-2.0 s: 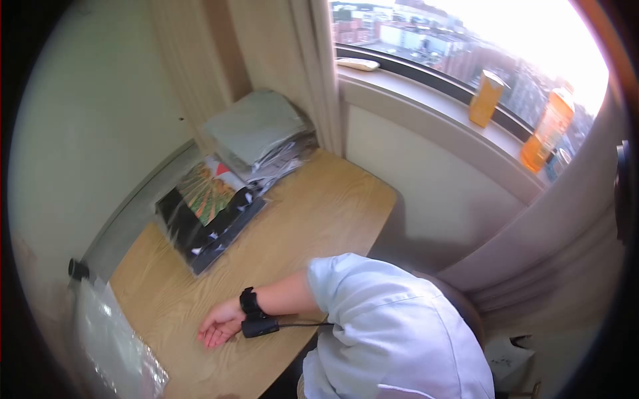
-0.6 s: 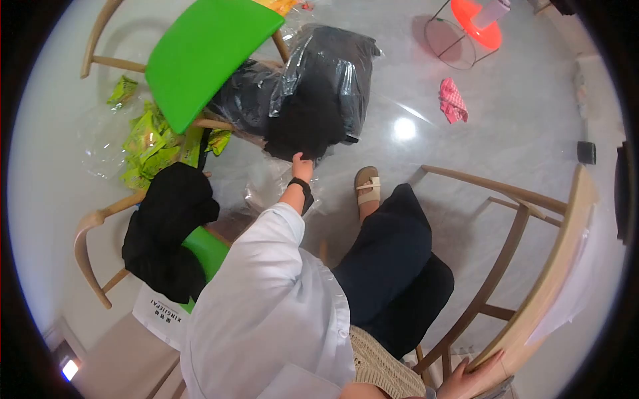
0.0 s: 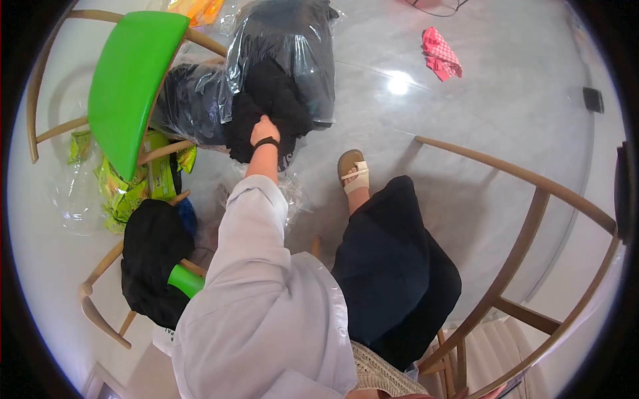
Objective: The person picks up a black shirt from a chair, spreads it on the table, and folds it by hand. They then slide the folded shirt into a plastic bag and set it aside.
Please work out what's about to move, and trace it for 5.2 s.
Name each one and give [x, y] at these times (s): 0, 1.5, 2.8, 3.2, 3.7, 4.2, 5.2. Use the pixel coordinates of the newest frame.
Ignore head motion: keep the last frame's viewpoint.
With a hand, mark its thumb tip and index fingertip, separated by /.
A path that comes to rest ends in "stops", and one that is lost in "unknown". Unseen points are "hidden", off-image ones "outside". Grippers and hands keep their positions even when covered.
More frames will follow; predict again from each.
black shirt: [270, 112] outside outside outside [462, 395] hidden hidden
right hand: [473, 381]/[504, 385] outside outside outside [498, 391]/[499, 386] unknown

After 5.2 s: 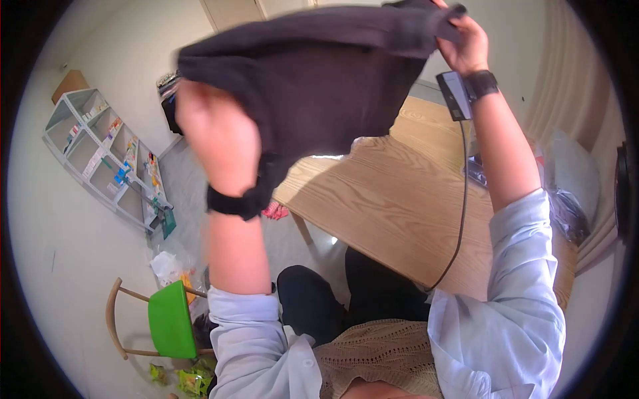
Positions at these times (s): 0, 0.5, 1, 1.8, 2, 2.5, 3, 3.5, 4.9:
black shirt: [319, 85] [391, 181] [388, 186] [404, 205] [409, 199] [387, 191] [386, 193] [383, 194] [377, 193]
left hand: [224, 78]/[237, 70] [347, 220]/[351, 206] [296, 206]/[290, 195] [344, 160]/[341, 160] [342, 149]/[342, 141] [293, 161]/[289, 151] [300, 230]/[300, 224] [300, 244]/[303, 241] [282, 237]/[287, 228]
right hand: [454, 21]/outside [491, 170]/[481, 161] [472, 219]/[475, 194] [494, 214]/[491, 209] [494, 210]/[490, 206] [481, 214]/[477, 212] [465, 187]/[467, 179] [487, 217]/[489, 218] [486, 202]/[484, 201]

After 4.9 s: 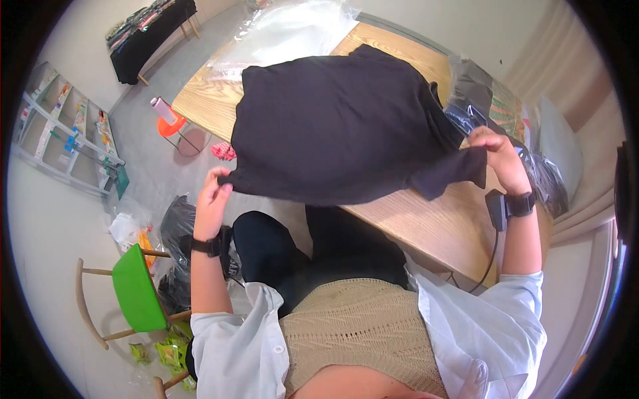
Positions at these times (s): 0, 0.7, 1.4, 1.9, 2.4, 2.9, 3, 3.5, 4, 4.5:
black shirt: [344, 128] [336, 109] [353, 106] [351, 106] [348, 106] [345, 108] [344, 110] [342, 104] [352, 107] [358, 109]
left hand: [232, 184]/[236, 172] [244, 133]/[246, 120] [394, 128]/[391, 101] [409, 98]/[410, 94] [379, 111]/[385, 106] [286, 110]/[288, 94] [264, 120]/[266, 104] [247, 114]/[243, 112] [262, 101]/[259, 86] [342, 155]/[354, 132]
right hand: [475, 153]/[473, 151] [451, 139]/[430, 114] [448, 104]/[446, 103] [444, 128]/[445, 106] [449, 132]/[451, 120] [448, 126]/[437, 109] [443, 124]/[430, 109] [433, 95]/[430, 95] [468, 126]/[467, 113] [453, 152]/[455, 152]

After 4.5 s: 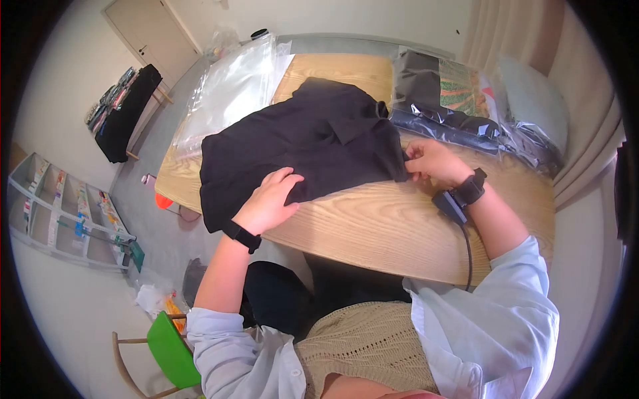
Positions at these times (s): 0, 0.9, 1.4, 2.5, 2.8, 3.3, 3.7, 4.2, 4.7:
black shirt: [305, 152] [304, 167] [302, 169] [308, 170] [306, 167] [303, 168] stops
left hand: [295, 203]/[301, 179] [337, 179]/[345, 149] [331, 139]/[330, 133] [326, 140]/[322, 131] [332, 150]/[326, 138] [335, 141]/[329, 131] [323, 148]/[325, 136] [304, 199]/[316, 204] [252, 237]/[265, 207]
right hand: [406, 163]/[409, 161] [411, 142]/[411, 137] [386, 192]/[386, 167] [409, 171]/[409, 162] [405, 172]/[400, 154] [399, 171]/[401, 157] [402, 172]/[386, 154] [408, 175]/[401, 178] [405, 164]/[410, 138]

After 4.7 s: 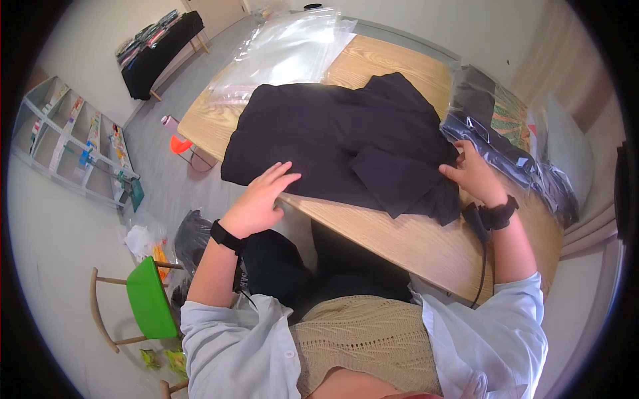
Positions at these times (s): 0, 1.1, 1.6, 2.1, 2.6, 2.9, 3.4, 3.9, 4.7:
black shirt: [344, 148] [342, 163] [354, 156] [351, 156] [343, 146] [339, 162] [343, 163] [351, 166] [356, 160]
left hand: [278, 200]/[302, 173] [244, 108]/[249, 100] [263, 107]/[262, 99] [268, 105]/[266, 100] [257, 103]/[256, 100] [249, 138]/[250, 132] [248, 143]/[250, 138] [305, 158]/[316, 143] [332, 216]/[349, 189]
right hand: [448, 169]/[458, 147] [407, 92]/[403, 71] [420, 86]/[426, 86] [402, 85]/[405, 79] [424, 71]/[426, 72] [436, 124]/[434, 121] [436, 149]/[435, 143] [431, 136]/[429, 128] [467, 181]/[473, 180]

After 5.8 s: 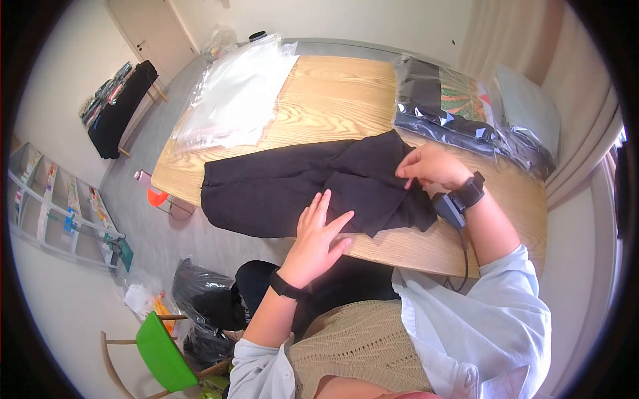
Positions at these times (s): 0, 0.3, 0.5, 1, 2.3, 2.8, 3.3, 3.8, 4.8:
black shirt: [321, 186] [323, 185] [321, 185] [315, 188] [325, 186] [328, 185] [328, 185] [328, 187] [304, 188]
left hand: [349, 240]/[355, 214] [349, 240]/[354, 214] [350, 239]/[353, 214] [353, 230]/[351, 199] [355, 235]/[360, 207] stops
right hand: [406, 164]/[403, 166] [408, 159]/[403, 151] [395, 190]/[378, 168] [392, 217]/[369, 196] [432, 206]/[439, 212] [448, 201]/[448, 204] [440, 201]/[440, 207] [446, 191]/[445, 196] unknown

